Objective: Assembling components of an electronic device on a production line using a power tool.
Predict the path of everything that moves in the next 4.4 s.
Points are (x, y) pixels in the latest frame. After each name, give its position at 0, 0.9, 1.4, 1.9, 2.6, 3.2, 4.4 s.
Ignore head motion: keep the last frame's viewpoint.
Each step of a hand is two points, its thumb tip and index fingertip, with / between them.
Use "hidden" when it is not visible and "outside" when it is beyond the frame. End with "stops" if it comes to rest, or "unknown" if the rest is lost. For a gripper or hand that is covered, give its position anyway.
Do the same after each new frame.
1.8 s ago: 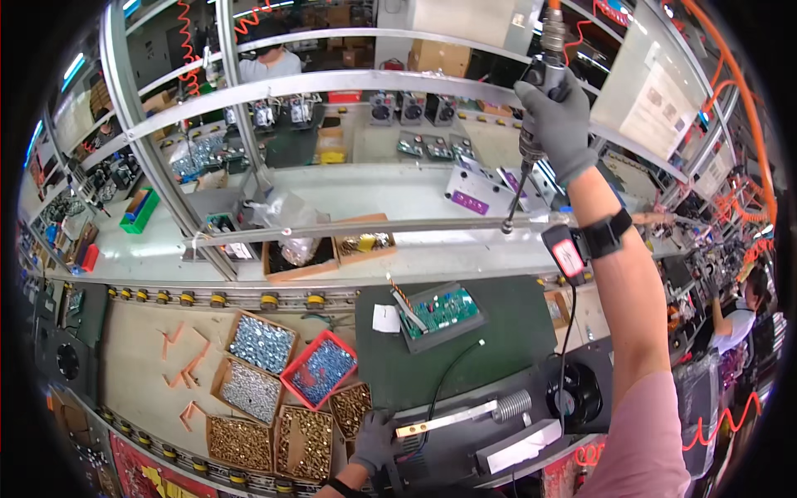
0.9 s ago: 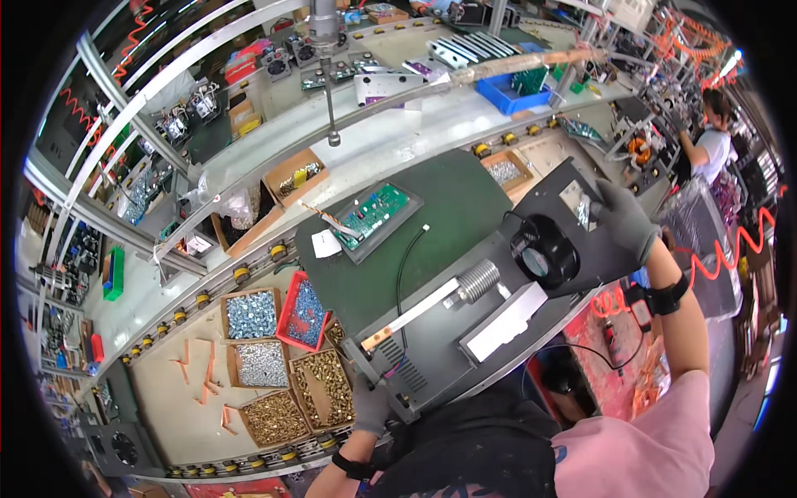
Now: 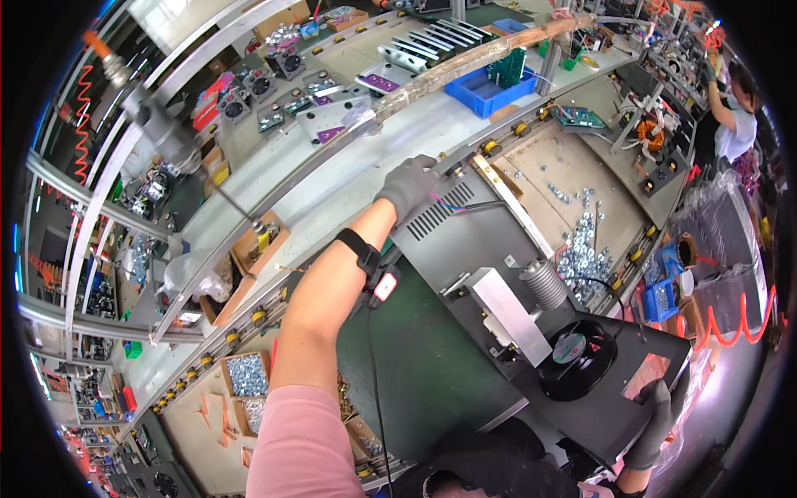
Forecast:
dark L-shaped chassis with fan: (523, 311) (502, 316) (458, 368) stops
left hand: (439, 174)/(432, 163) (372, 250)/(372, 232) (370, 491)/(364, 482) outside outside outside unknown
right hand: (666, 384)/(678, 360) (660, 345)/(666, 309) (552, 453)/(543, 420) outside unknown

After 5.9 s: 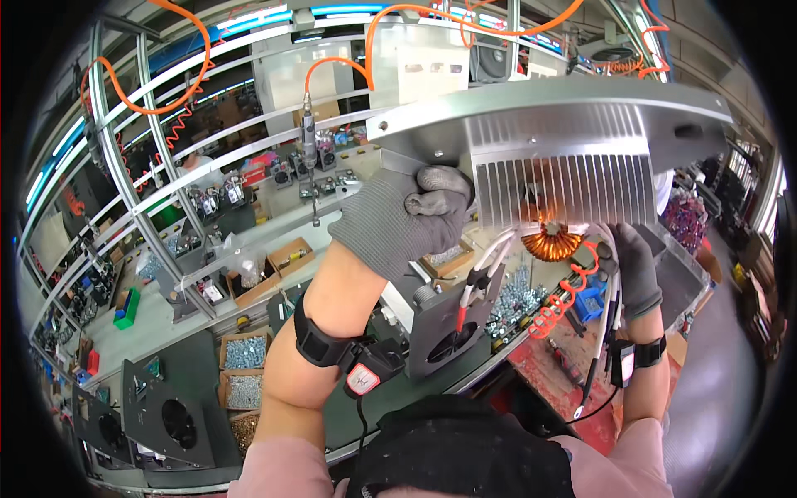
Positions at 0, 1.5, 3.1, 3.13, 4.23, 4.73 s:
silver mounting plate with heatsink and electronics: (548, 143) (314, 135) (406, 261) (406, 264) (401, 284) (401, 284)
left hand: (428, 140)/(424, 156) (225, 268)/(236, 287) (403, 318)/(392, 314) (404, 319)/(393, 315) (392, 354)/(382, 358) (266, 450)/(257, 447)
right hand: (622, 225)/(604, 228) (646, 114)/(629, 117) (422, 222)/(418, 232) (424, 224)/(419, 233) (466, 219)/(461, 219) (548, 234)/(541, 233)

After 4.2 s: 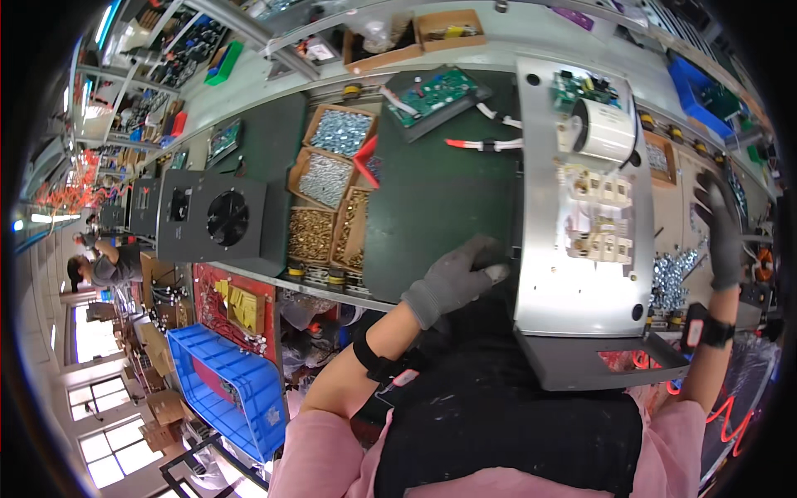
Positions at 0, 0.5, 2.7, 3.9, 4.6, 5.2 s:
red and grey pneumatic screwdriver: hidden hidden (480, 380) (513, 354) (511, 386) (526, 381)
small brass screw: hidden hidden (489, 352) (525, 332) stops
small brass screw: hidden hidden hidden hidden (551, 363) (575, 358)
left hand: (504, 271)/(493, 250) (322, 243)/(316, 235) (489, 343)/(492, 346) (506, 288)/(508, 290) (560, 347)/(556, 359) (588, 343)/(577, 360)
right hand: (717, 192)/(709, 173) (741, 350)/(742, 326) (473, 424)/(492, 404) (484, 399)/(511, 382) (508, 439)/(533, 415) (540, 439)/(558, 411)

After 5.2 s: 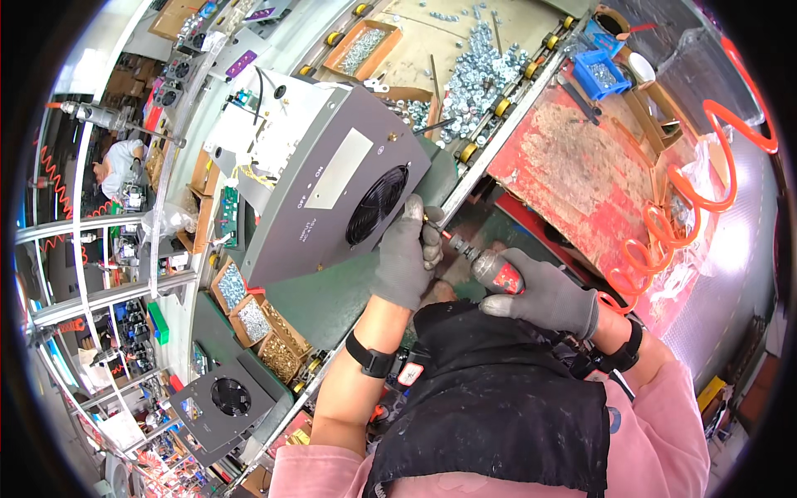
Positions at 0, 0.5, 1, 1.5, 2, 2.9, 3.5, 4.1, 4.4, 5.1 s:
dark L-shaped chassis with fan: (342, 193) (342, 193) (342, 193) (342, 193) (342, 193) (343, 219) (342, 4) (319, 24) (242, 73) (200, 153)
silver mounting plate with heatsink and electronics: (274, 134) (274, 134) (274, 134) (274, 134) (274, 134) (285, 149) (352, 139) (322, 161) (301, 190) (295, 234)
red and grey pneumatic screwdriver: (497, 273) (496, 252) (480, 195) (478, 186) (536, 175) hidden hidden (395, 77) (395, 77) hidden
dark panel with green circuit board: (228, 217) (228, 217) (228, 217) (228, 217) (228, 217) (231, 216) (225, 254) stops
small brass screw: (427, 220) (422, 207) (405, 140) (404, 141) hidden hidden hidden hidden hidden hidden
left hand: (412, 200)/(438, 217) (409, 189)/(431, 200) (417, 199)/(434, 203) (406, 229)/(421, 230) (376, 269)/(389, 267) (250, 238)/(258, 238) (255, 256)/(257, 251) (252, 266)/(253, 262) (284, 308)/(284, 302) (311, 328)/(335, 317)
right hand: (489, 309)/(498, 265) (492, 281)/(489, 269) (472, 228)/(476, 191) (473, 214)/(481, 181) (535, 193)/(538, 161) (365, 128)/(382, 103) outside (287, 7)/(268, 6) (215, 56)/(192, 68) (392, 134)/(384, 129)

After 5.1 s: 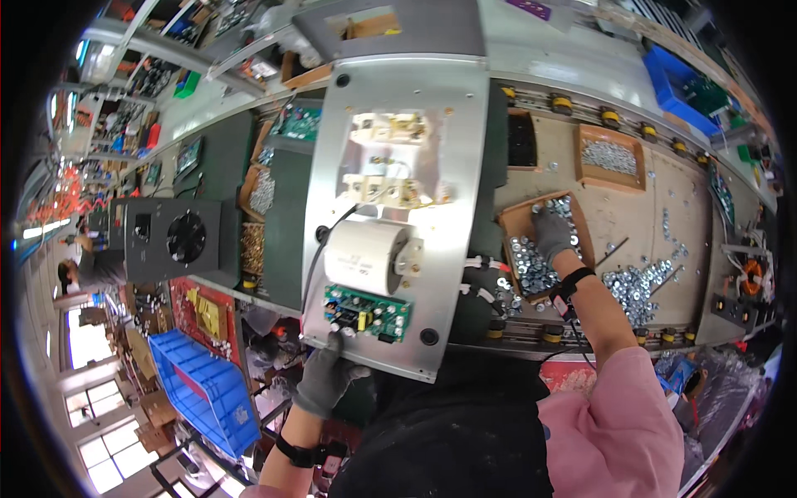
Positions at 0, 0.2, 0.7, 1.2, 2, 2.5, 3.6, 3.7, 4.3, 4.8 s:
dark L-shaped chassis with fan: (405, 35) (401, 41) (358, 57) (317, 173) (301, 191) (308, 153) stops
silver mounting plate with heatsink and electronics: (389, 212) (401, 215) (402, 220) (333, 222) (294, 245) (346, 261) (328, 283) stops
left hand: (328, 336)/(351, 335) (316, 352)/(341, 348) (339, 261)/(339, 248) (330, 217)/(348, 216) (344, 240)/(351, 231) (375, 310)/(385, 294) (404, 295)/(408, 281) (406, 296)/(410, 282) (417, 296)/(422, 285) (276, 375)/(281, 362)
right hand: (535, 232)/(537, 219) (554, 226)/(548, 216) (447, 346)/(459, 323) (469, 366)/(446, 360) (435, 374)/(418, 359) (442, 347)/(442, 326) (419, 343)/(418, 335) (409, 346)/(414, 335) (445, 306)/(446, 289) (388, 367)/(382, 355)

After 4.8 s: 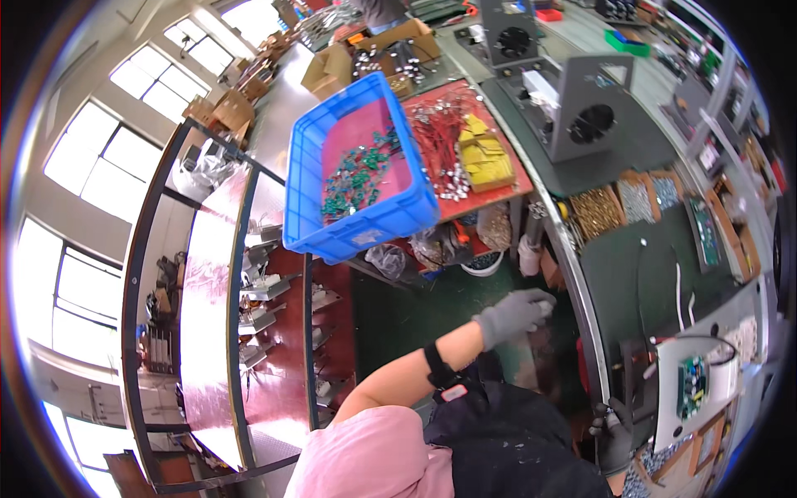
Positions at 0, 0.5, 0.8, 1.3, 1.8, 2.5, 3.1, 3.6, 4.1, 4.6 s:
red and black wire lead with white connector: hidden hidden hidden (452, 143) (396, 56) (608, 218) (587, 405) (599, 391) (606, 385) (600, 416)
silver bolt with washer: hidden hidden hidden hidden hidden hidden (592, 458) (588, 438) hidden hidden
left hand: (548, 307)/(554, 303) (377, 197)/(388, 198) (375, 194)/(381, 191) (380, 191)/(386, 189) (390, 113)/(392, 104) (554, 320)/(559, 325) (586, 420)/(588, 410) (595, 412)/(592, 407) (606, 399)/(596, 405) (627, 388)/(635, 369)
right hand: (614, 414)/(612, 401) (529, 245)/(524, 247) (459, 181)/(459, 174) (454, 152)/(454, 152) (408, 37)/(408, 35) (667, 124)/(668, 115) (586, 464)/(599, 447) (583, 444)/(594, 433) (585, 429)/(606, 415) (625, 419)/(636, 413)

